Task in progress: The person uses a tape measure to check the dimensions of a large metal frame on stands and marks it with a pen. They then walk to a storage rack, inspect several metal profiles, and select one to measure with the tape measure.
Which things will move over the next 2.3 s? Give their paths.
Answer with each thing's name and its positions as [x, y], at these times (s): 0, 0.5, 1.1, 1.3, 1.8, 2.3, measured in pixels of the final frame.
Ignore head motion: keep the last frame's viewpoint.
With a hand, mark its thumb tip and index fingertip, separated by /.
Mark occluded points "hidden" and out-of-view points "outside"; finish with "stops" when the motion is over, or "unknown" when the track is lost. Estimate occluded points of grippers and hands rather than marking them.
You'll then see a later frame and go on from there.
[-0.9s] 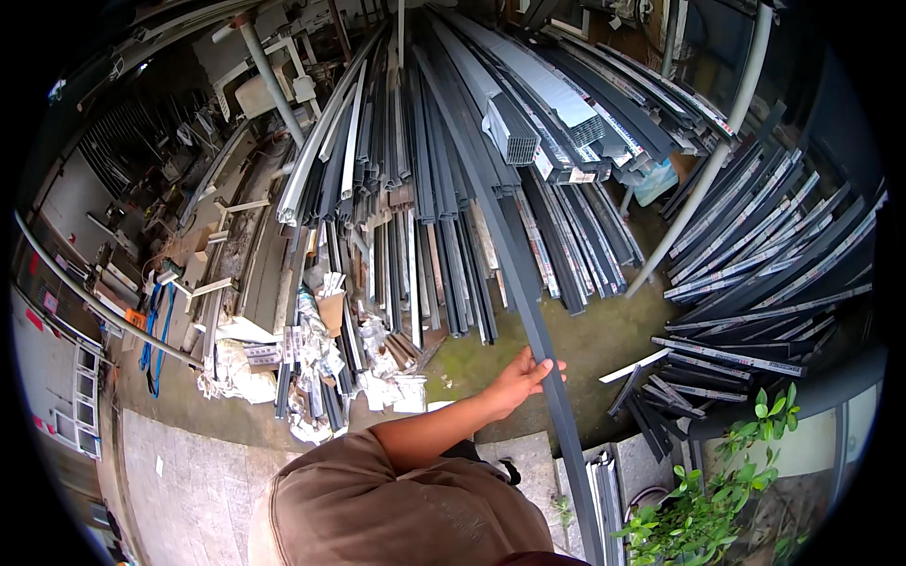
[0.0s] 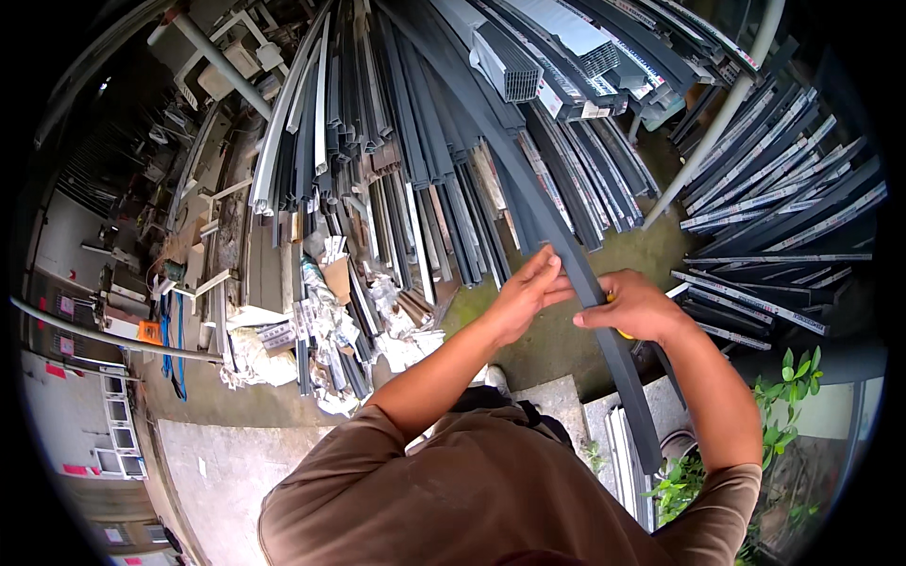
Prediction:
long dark gray metal profile: [521, 181] [455, 164] [383, 142] [411, 145] [405, 155] [391, 162]
yellow tape measure: [620, 323] [491, 187] [554, 178] [546, 179] [514, 190] [487, 188]
narrow dark gray metal profile: hidden hidden [503, 74] [503, 74] [458, 82] [426, 78]
left hand: [556, 256]/[571, 245] [512, 254]/[507, 242] [385, 273]/[360, 253] [411, 283]/[383, 263] [424, 274]/[407, 256] [403, 261]/[386, 247]
right hand: [581, 323]/[589, 312] [445, 154]/[475, 165] [528, 139]/[530, 159] [518, 139]/[516, 161] [478, 167]/[488, 176] [444, 168]/[455, 183]

